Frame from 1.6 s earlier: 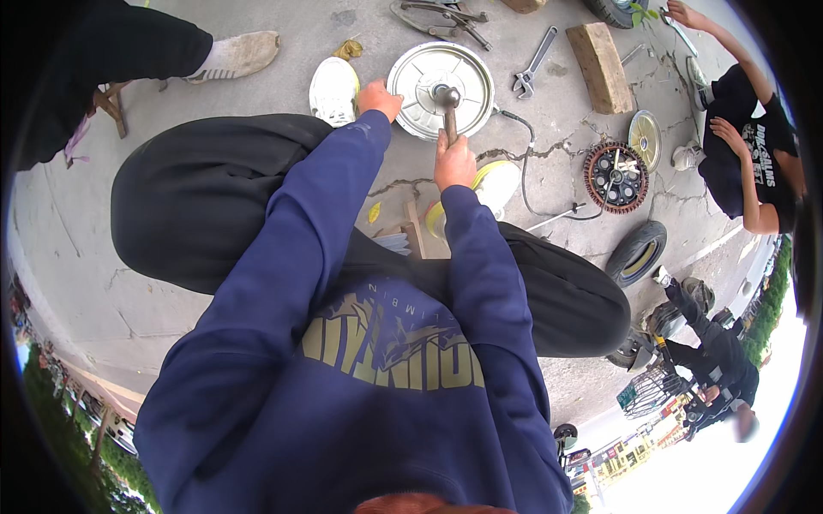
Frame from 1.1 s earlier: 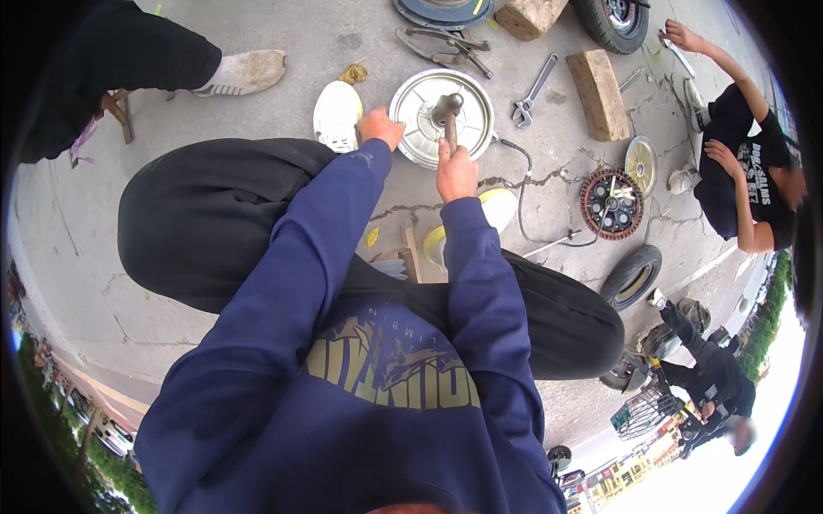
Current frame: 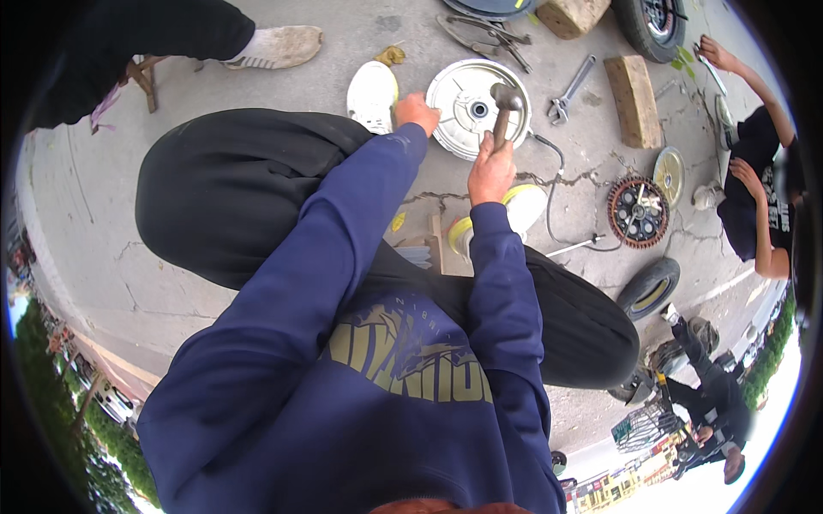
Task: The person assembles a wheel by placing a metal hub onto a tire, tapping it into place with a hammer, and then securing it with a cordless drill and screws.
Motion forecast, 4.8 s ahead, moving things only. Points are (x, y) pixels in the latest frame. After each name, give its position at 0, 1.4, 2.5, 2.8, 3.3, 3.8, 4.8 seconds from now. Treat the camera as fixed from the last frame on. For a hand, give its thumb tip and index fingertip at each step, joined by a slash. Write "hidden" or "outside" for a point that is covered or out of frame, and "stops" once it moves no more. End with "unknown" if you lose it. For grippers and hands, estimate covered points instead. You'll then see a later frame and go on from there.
metal hub cover with silver inside and black outside: (478, 109) (471, 110) (483, 90) (549, 42) hidden hidden (710, 34)
wooden-handled hammer: (503, 116) (495, 120) (591, 273) (577, 266) hidden hidden hidden
left hand: (435, 107)/(419, 99) (433, 118)/(416, 107) (462, 73)/(461, 71) (520, 7)/(517, 2) unknown
right hand: (484, 132)/(490, 148) (484, 136)/(494, 153) (571, 276)/(573, 283) (572, 264)/(576, 268) (778, 307)/(783, 236) (756, 205)/(754, 172) (761, 177)/(748, 121)

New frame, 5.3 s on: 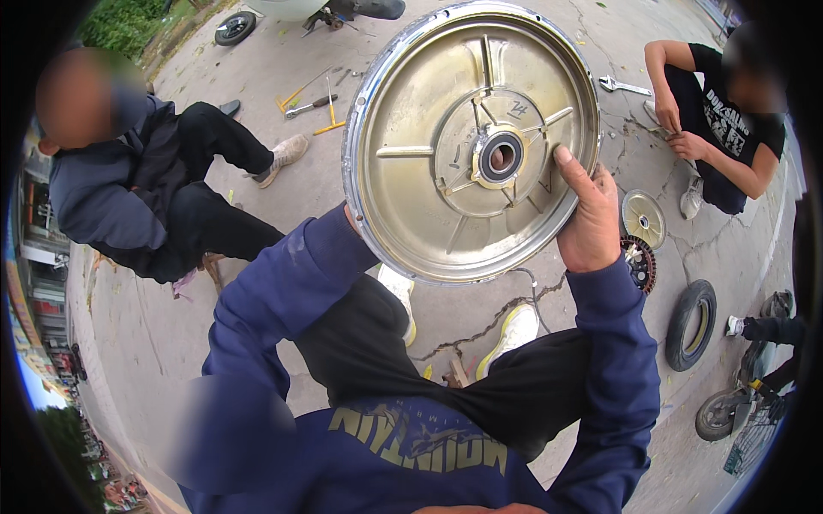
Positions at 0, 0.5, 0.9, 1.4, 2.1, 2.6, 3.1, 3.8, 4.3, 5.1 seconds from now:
metal hub cover with silver inside and black outside: (476, 144) (487, 192) (477, 182) (463, 169) (428, 134) (411, 134) (408, 129) (442, 74) (733, 208) (562, 175)
small wooden folding stool: (455, 373) (455, 373) (455, 373) (455, 373) (455, 373) (455, 373) (455, 373) (455, 373) (455, 373) (460, 392)
right hand: (562, 150)/(550, 135) (569, 138)/(564, 121) (462, 297)/(488, 322) (589, 92)/(583, 73) (500, 282)/(503, 264) (507, 286)/(510, 266) (509, 270)/(513, 245) (535, 119)/(506, 109) (738, 249)/(737, 226) (591, 190)/(592, 189)

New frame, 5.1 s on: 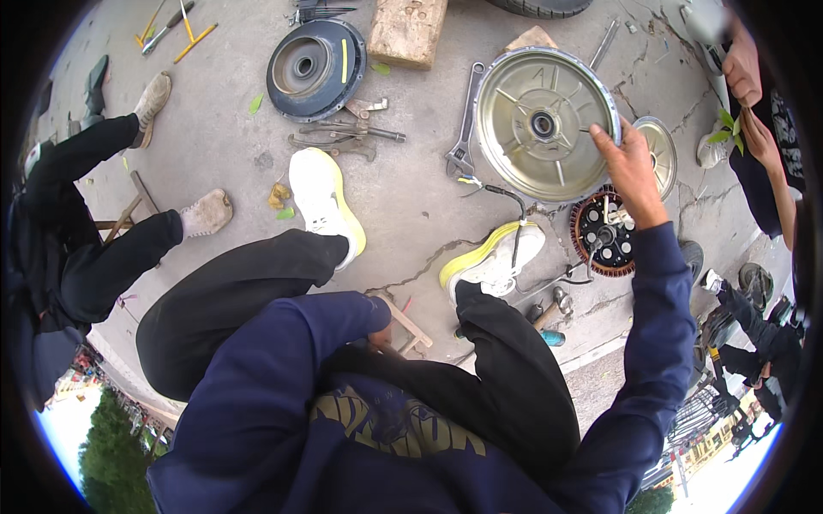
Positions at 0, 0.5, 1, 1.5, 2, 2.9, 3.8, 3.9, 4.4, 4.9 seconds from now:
metal hub cover with silver inside and black outside: (544, 125) (445, 121) (453, 122) (453, 122) (453, 122) (453, 122) (453, 122) (461, 120) (580, 227) (574, 246)
small wooden folding stool: (401, 326) (424, 313) (410, 326) (378, 304) (399, 274) stops
copper-wound motor stator with axle and cable: (604, 233) (604, 233) (604, 233) (604, 233) (604, 233) (631, 267) stops
short wooden block: (408, 28) (408, 28) (408, 28) (408, 28) (408, 28) (408, 28) (408, 28) (408, 28) (404, 11) (365, 33)
metal three-jaw bearing puller: (345, 132) (345, 132) (345, 132) (345, 132) (345, 132) (373, 105) (289, 123) stops
left hand: (367, 346)/(375, 342) (389, 332)/(399, 333) (382, 352)/(384, 353) (337, 322)/(346, 312) (388, 282)/(386, 263) (375, 125)/(365, 98) (257, 109)/(248, 87) (259, 102)/(249, 78) (422, 37)/outside (362, 63)/(327, 11)
right hand: (592, 127)/(594, 118) (491, 139)/(504, 139) (514, 203)/(520, 202) (607, 299)/(599, 306) (624, 248)/(645, 258) (622, 288)/(631, 286) (546, 170)/(548, 161) (505, 132)/(520, 133) (572, 269)/(580, 260) (525, 265)/(515, 267)

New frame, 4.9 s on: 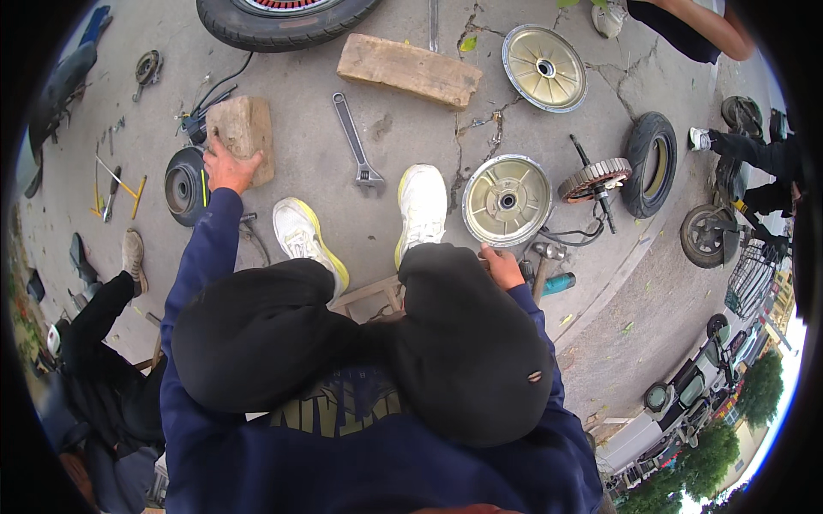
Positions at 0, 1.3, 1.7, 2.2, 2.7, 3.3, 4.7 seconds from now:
short wooden block: (240, 136) (238, 163) (234, 165) (238, 165) (242, 166) (258, 154) (252, 159)
long wooden block: (409, 71) (409, 71) (394, 70) (372, 85) (375, 100) stops
adjustable wrench: (356, 144) (506, 95) (482, 100) stops
wheel with tire and red-coiled hub motor: (288, 15) (288, 15) (288, 15) (288, 15) (288, 15) (288, 15) outside
left hand: (259, 153)/(211, 131) (268, 181)/(212, 169) (271, 181)/(214, 169) (275, 166)/(217, 155) (283, 165)/(223, 151) (290, 157)/(228, 143) (213, 10)/(223, 22)
right hand: (487, 237)/(483, 242) (496, 133)/(503, 124) (454, 102)/(457, 53) (376, 133)/(410, 77) (373, 142)/(413, 88) (367, 150)/(410, 97) outside

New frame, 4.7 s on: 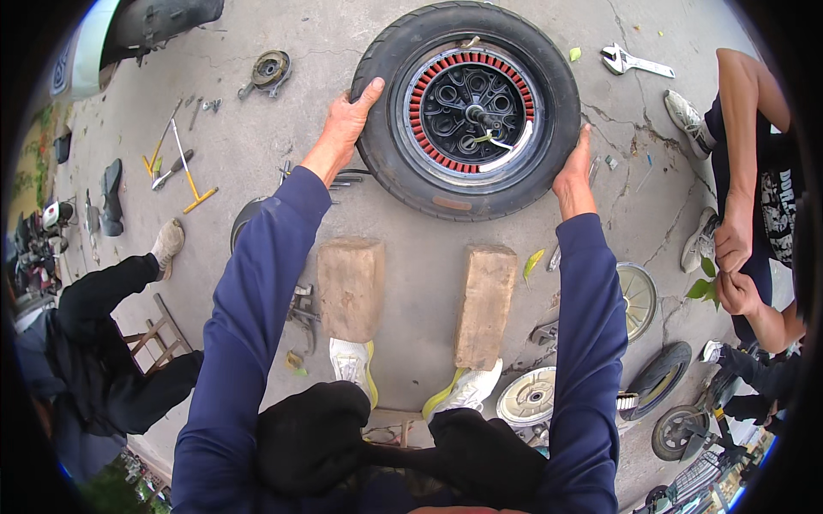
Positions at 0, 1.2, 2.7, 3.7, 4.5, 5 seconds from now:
wheel with tire and red-coiled hub motor: (468, 112) (414, 317) (425, 309) stops
black hub cover with yellow stripe: (247, 221) (247, 221) (247, 221) (247, 221) (213, 238) (227, 216)
left hand: (382, 80)/(378, 89) (319, 289)/(311, 267) (325, 277)/(312, 252) (261, 325)/(255, 311) (187, 240)/(201, 228) (219, 214)/(217, 207)
right hand: (593, 126)/(561, 120) (545, 300)/(521, 293) (496, 345)/(501, 328) (528, 365)/(533, 367) (542, 378)/(544, 377) (534, 378)/(533, 376)

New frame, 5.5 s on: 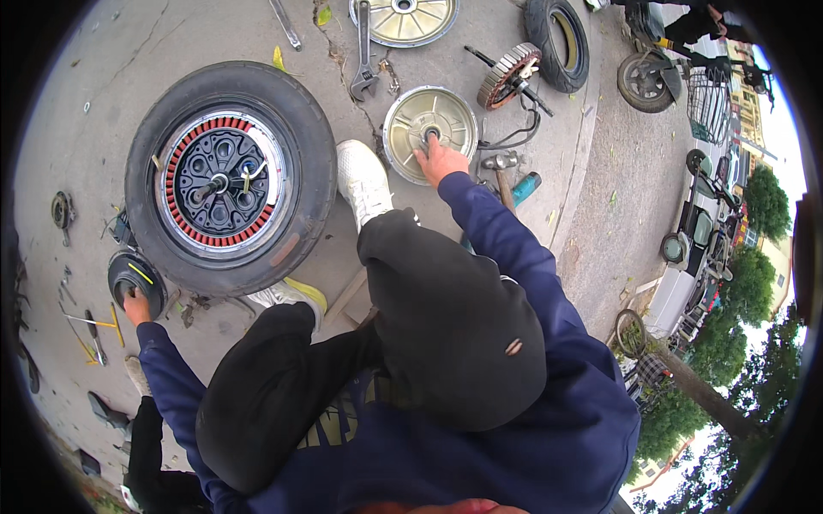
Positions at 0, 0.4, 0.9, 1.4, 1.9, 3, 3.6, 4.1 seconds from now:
metal hub cover with silver inside and black outside: (430, 134) (430, 134) (430, 134) (430, 134) (430, 134) (430, 134) (423, 123) (552, 42)
copper-wound motor stator with axle and cable: (509, 76) (509, 76) (506, 76) (513, 82) (532, 90) (524, 83) stops
left hand: (139, 282)/(133, 286) (133, 304)/(127, 302) (167, 373)/(164, 372) (170, 357)/(167, 357) (194, 354)/(193, 354) (176, 338)/(168, 334) (156, 393)/(145, 379) (151, 394)/(117, 356)
right hand: (414, 153)/(433, 139) (406, 152)/(419, 148) (519, 94)/(534, 88) (526, 101)/(530, 107) (545, 108)/(551, 103) (427, 174)/(437, 146) (420, 170)/(425, 149) (643, 63)/(615, 28)

